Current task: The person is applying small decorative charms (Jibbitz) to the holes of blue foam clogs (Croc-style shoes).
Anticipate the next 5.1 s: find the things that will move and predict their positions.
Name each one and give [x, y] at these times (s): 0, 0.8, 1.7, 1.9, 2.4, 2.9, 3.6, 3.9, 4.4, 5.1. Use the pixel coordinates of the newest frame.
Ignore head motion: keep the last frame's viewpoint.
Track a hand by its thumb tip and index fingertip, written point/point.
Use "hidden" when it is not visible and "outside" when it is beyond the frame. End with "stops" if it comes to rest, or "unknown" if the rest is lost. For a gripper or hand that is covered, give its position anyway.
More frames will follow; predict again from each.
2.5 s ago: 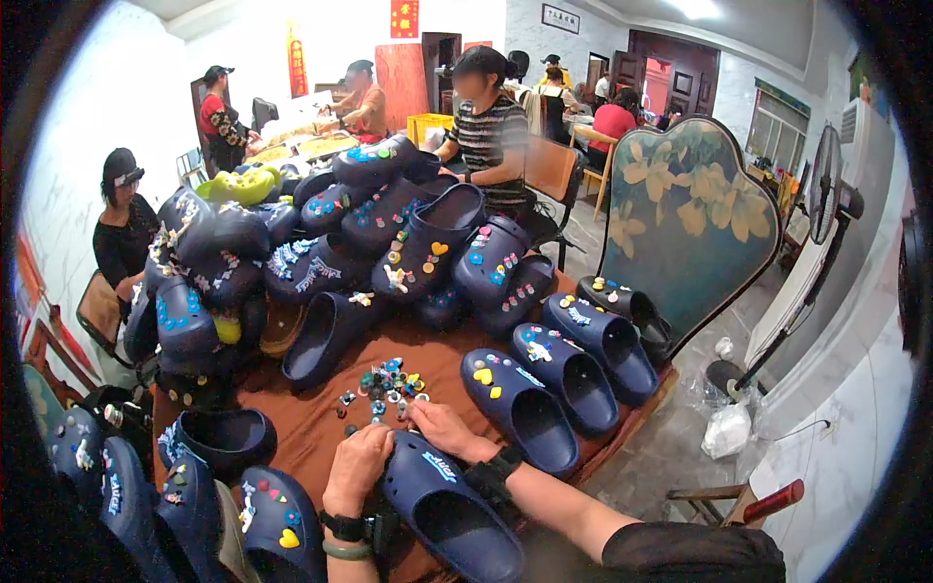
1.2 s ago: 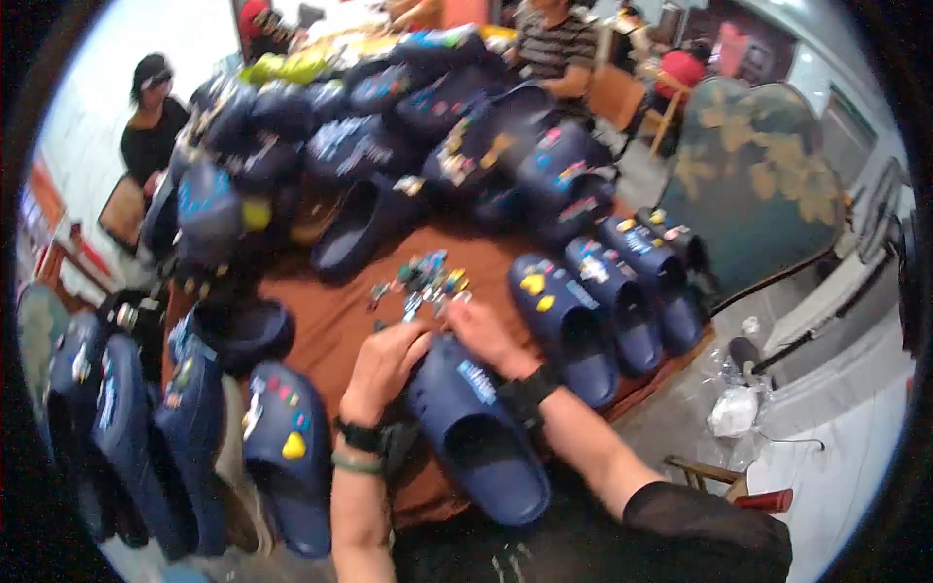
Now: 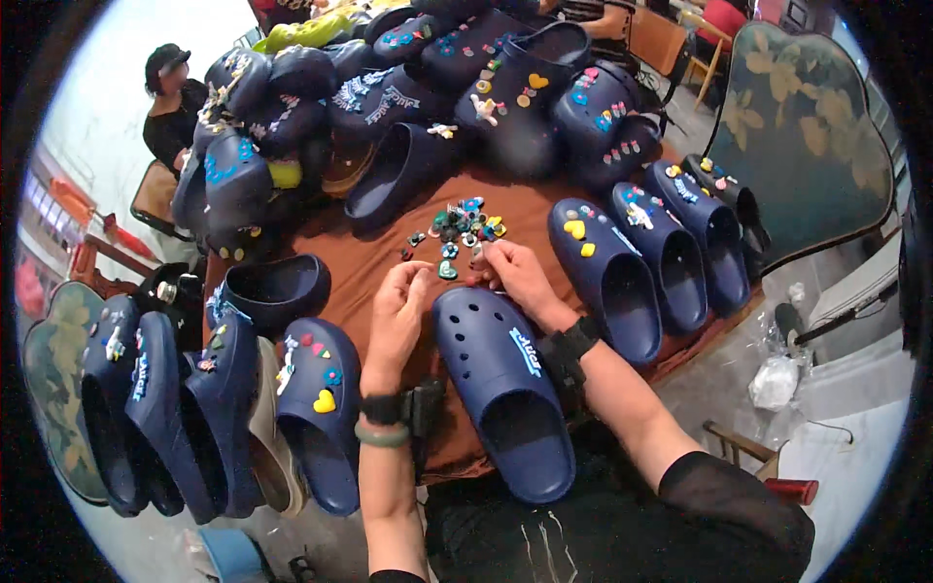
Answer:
blue and white Alice lettering charm: [525, 351] [552, 356] [386, 369] [399, 376] [446, 348] [462, 341] [450, 354] [451, 337] [450, 346] [450, 346]
left hand: [435, 273]/[436, 267] [525, 399]/[527, 341] [367, 347]/[382, 339] [387, 362]/[397, 348] [433, 335]/[437, 346] [438, 340]/[415, 322] [441, 348]/[430, 333] [443, 331]/[440, 312] [428, 279]/[436, 275] [436, 277]/[452, 275]
right hand: [487, 247]/[479, 268] [484, 244]/[474, 264] [487, 248]/[478, 265] [485, 249]/[477, 267] [479, 258]/[474, 271] [468, 271]/[468, 282] [469, 273]/[467, 283] [509, 235]/[501, 249] [485, 272]/[479, 250] [466, 283]/[465, 280]

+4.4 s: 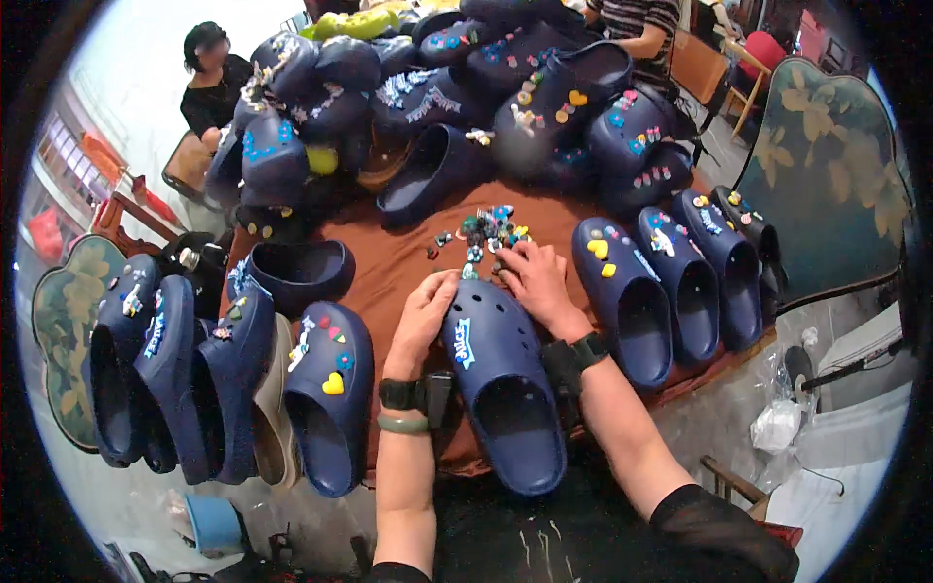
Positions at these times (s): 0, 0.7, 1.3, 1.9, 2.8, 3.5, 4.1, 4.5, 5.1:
blue flower charm: hidden [541, 268] [541, 268] [541, 268] [541, 268] [545, 266] [513, 289] [529, 352] [518, 357]
left hand: [448, 276]/[456, 273] [455, 275]/[471, 275] [461, 305]/[464, 297] [463, 299]/[463, 281] [447, 292]/[459, 282] [465, 308]/[461, 282] [470, 310]/[463, 281] [463, 305]/[461, 284] [458, 300]/[455, 280]
right hand: [503, 276]/[500, 254] [484, 284]/[483, 281] [486, 284]/[489, 282] [479, 284]/[481, 282] [479, 320]/[470, 313] [543, 274]/[548, 258] [517, 300]/[512, 290] [536, 368]/[533, 351] [517, 398]/[520, 359]

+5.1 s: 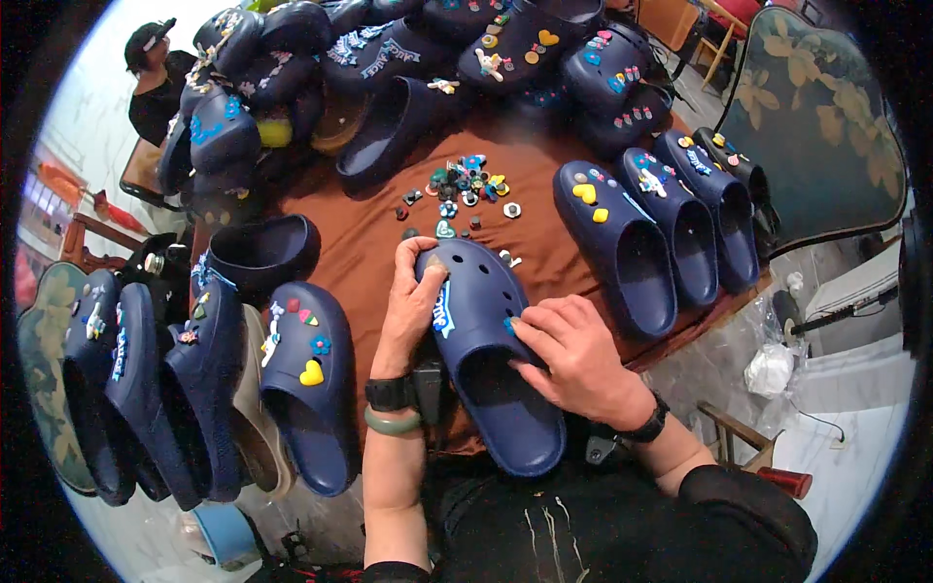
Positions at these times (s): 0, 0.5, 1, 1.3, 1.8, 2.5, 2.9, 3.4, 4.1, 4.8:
blue flower charm: [512, 324] [524, 336] [522, 331] [518, 336] [520, 341] [521, 342] [513, 339] stops
left hand: [440, 268]/[434, 246] [454, 266]/[460, 260] [462, 266]/[464, 248] [464, 269]/[468, 248] [460, 269]/[463, 250] [460, 272]/[466, 252] [462, 273]/[467, 252] [461, 271]/[464, 250] [450, 263]/[445, 232] [450, 266]/[451, 240]
right hand: [517, 370]/[517, 326] [540, 337]/[535, 325] [535, 364]/[531, 326] [532, 356]/[529, 324] [538, 333]/[537, 326] [526, 338]/[523, 326] [513, 245]/[512, 249] [523, 263]/[504, 248] [509, 256]/[512, 242] [511, 280]/[501, 268]

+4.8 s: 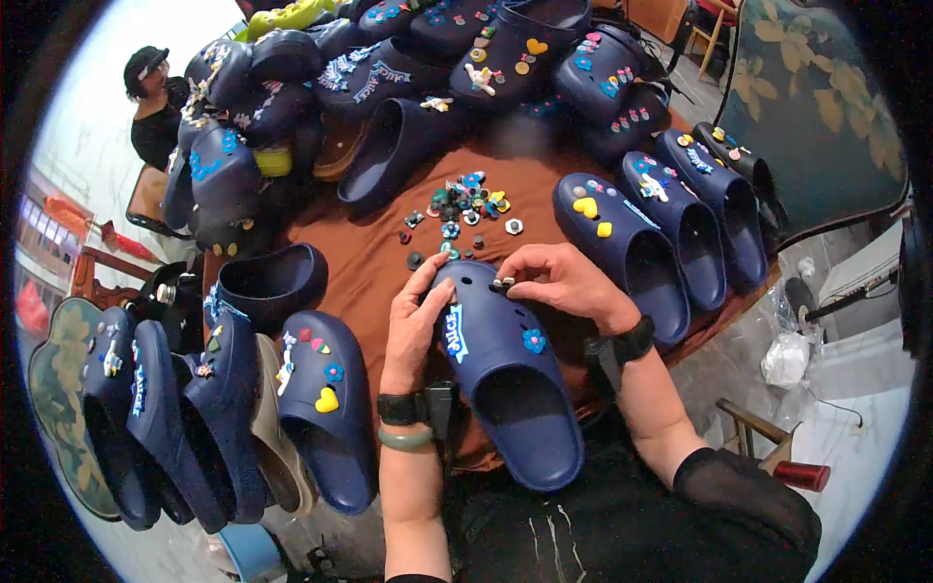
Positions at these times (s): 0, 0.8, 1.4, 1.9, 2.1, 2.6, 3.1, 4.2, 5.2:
navy blue foam clog: [507, 372] [508, 372] [516, 362] [489, 365] [477, 365] [474, 370] [474, 376] stops
green and yellow cartoon charm: [501, 284] [515, 313] [521, 314] [495, 313] [482, 316] stops
green heart charm: [449, 252] [449, 252] hidden hidden hidden hidden hidden hidden [464, 217]
left hand: [451, 283]/[451, 256] [452, 282]/[452, 257] [463, 282]/[460, 258] [444, 287]/[433, 257] [435, 289]/[423, 258] [435, 290]/[425, 261] [438, 299]/[435, 273] [436, 300]/[439, 278] [406, 280]/[425, 267]
right hand: [512, 293]/[501, 282] [559, 323]/[518, 318] [532, 317]/[532, 309] [497, 320]/[476, 273] [482, 321]/[453, 269] [489, 330]/[447, 264] [468, 265]/[461, 247] [466, 269]/[449, 257] [466, 224]/[463, 214]

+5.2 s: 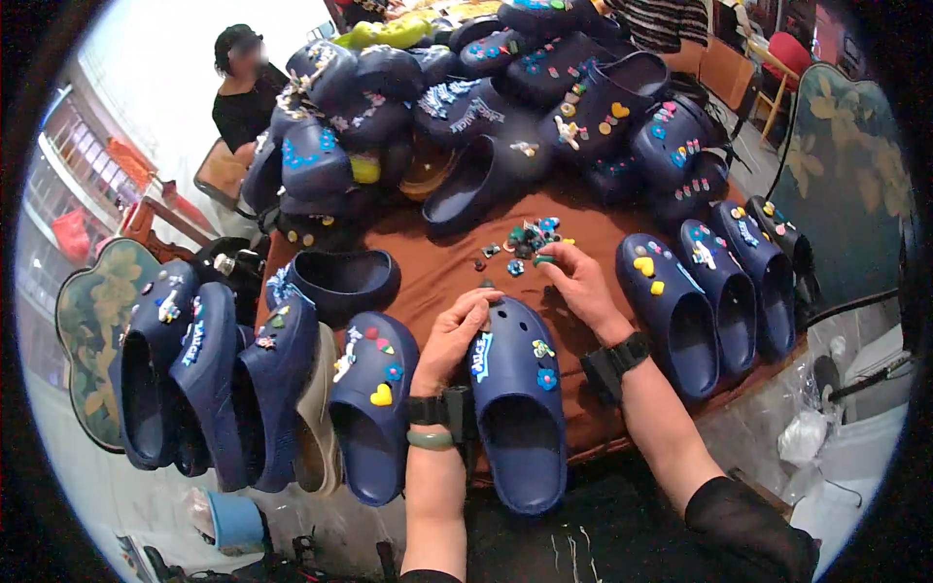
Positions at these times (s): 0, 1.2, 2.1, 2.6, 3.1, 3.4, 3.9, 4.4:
navy blue foam clog: [518, 401] [532, 391] [518, 411] [516, 408] [523, 411] [523, 402] [536, 399] [549, 387]
green heart charm: [542, 259] [508, 314] stops
small round red charm: hidden hidden hidden [560, 292] [552, 291] [519, 327] [530, 332] [532, 318]
left hand: [481, 305]/[499, 297] [508, 314]/[505, 291] [495, 326]/[489, 308] [495, 318]/[490, 300] [488, 308]/[490, 298] [490, 305]/[491, 295] [504, 312]/[504, 301] [516, 300]/[515, 293]
right hand: [541, 266]/[539, 257] [513, 298]/[505, 303] [501, 312]/[496, 317] [566, 256]/[565, 253] [552, 290]/[552, 284] [520, 327]/[516, 328] [531, 333]/[521, 310] [530, 322]/[532, 316]

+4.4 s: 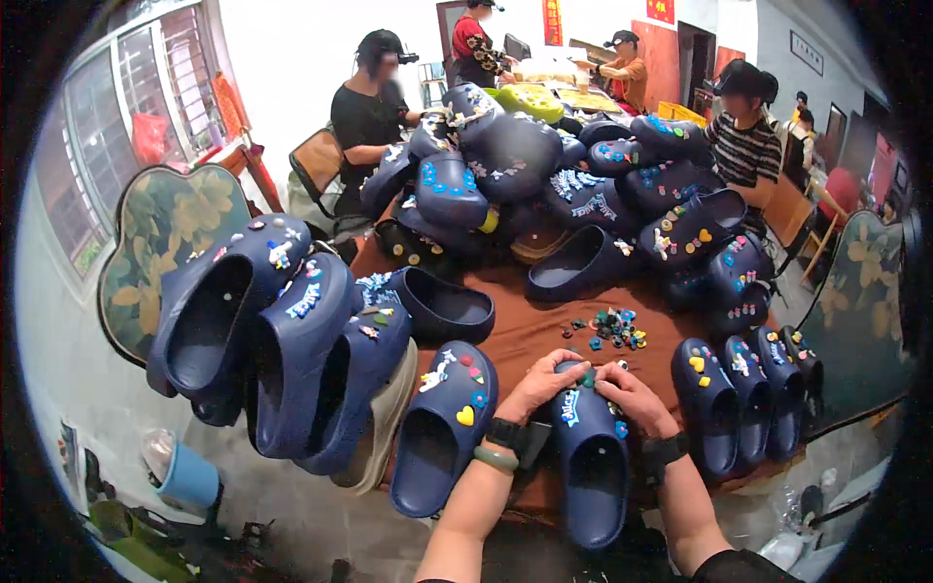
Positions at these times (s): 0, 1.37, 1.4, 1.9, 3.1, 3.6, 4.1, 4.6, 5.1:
navy blue foam clog: [590, 449] [596, 451] [594, 451] [593, 453] [567, 458] stops
blue flower charm: [621, 429] [621, 429] [621, 429] hidden [611, 430] [597, 434] [618, 432] [622, 444] [625, 434]
left hand: [586, 368]/[581, 363] [587, 364]/[583, 361] [587, 364]/[582, 361] [588, 361]/[584, 360] [568, 361]/[568, 358] [569, 362]/[568, 358] [553, 345]/[566, 361] [561, 351]/[568, 359] [564, 353]/[571, 358]
right hand: [595, 388]/[595, 385] [608, 395]/[602, 388] [609, 397]/[602, 388] [631, 405]/[606, 386] [612, 442]/[613, 431] [619, 460]/[604, 442] [616, 461]/[626, 428] [634, 430]/[637, 419] [621, 444]/[627, 431]

